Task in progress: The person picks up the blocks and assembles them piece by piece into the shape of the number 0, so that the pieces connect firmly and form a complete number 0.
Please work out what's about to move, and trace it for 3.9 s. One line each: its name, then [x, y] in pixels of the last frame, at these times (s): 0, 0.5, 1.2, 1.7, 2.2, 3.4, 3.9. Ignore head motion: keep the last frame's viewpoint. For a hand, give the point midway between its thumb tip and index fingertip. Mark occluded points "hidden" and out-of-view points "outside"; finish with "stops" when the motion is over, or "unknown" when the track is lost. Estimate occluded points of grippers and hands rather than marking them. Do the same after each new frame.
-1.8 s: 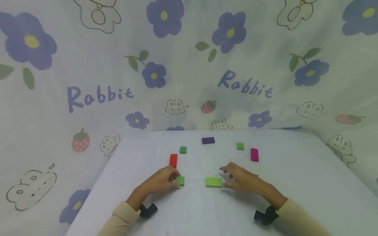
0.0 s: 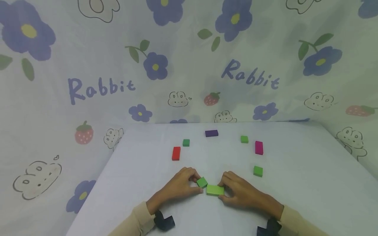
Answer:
green square block: [258, 171] [258, 171] [258, 171] [258, 171] [258, 171] [258, 170] [246, 173]
right hand: [214, 195] [214, 195] [214, 195] [213, 194] [215, 185] [254, 173] [242, 175]

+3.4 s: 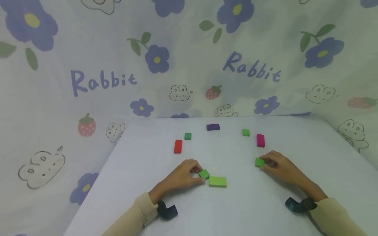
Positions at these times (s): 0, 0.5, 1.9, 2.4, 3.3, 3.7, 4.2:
green square block: [260, 163] [248, 165] [229, 174] stops
right hand: [256, 165] [244, 167] [225, 177] [225, 177] [230, 163] [249, 148] [258, 139]

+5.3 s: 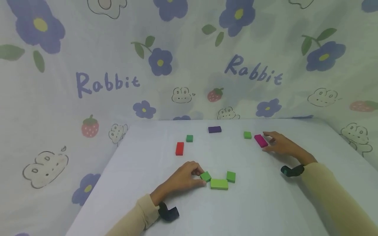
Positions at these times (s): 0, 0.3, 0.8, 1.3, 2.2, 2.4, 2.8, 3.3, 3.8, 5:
magenta rectangular block: [261, 141] [261, 141] [261, 142] [260, 141] [230, 159] [230, 160] [230, 162] stops
right hand: [258, 142] [256, 142] [257, 143] [255, 144] [226, 160] [225, 163] stops

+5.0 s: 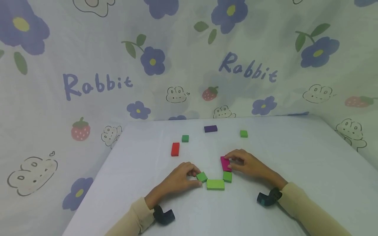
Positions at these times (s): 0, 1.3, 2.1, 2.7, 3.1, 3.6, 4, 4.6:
red rectangular block: [175, 149] [175, 149] [175, 149] [175, 149] [176, 148] [178, 154] [179, 154] [193, 158]
left hand: [195, 180] [168, 151] [167, 151] [168, 149] [169, 149] [171, 154] [172, 154] [185, 160]

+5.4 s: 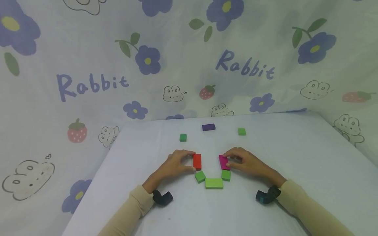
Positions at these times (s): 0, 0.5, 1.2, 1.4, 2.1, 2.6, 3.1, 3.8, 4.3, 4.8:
dark green square block: [183, 138] [183, 138] [183, 138] [183, 138] [183, 138] [183, 138] [183, 138] [183, 139] [183, 136] [189, 144]
left hand: [189, 163] [189, 162] [189, 164] [189, 164] [188, 162] [171, 147] [169, 139] [175, 138] [175, 138] [181, 144]

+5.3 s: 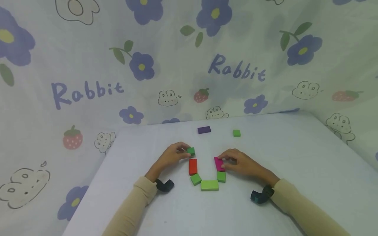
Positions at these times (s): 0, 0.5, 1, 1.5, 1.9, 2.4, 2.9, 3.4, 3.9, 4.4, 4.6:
left hand: [184, 153] [185, 154] [186, 154] [186, 153] [187, 153] [187, 153] [187, 153] [186, 156] [187, 163] stops
right hand: [215, 164] [215, 164] [215, 164] [215, 164] [215, 164] [215, 164] [214, 164] [214, 165] [218, 154] [236, 133] [235, 133]

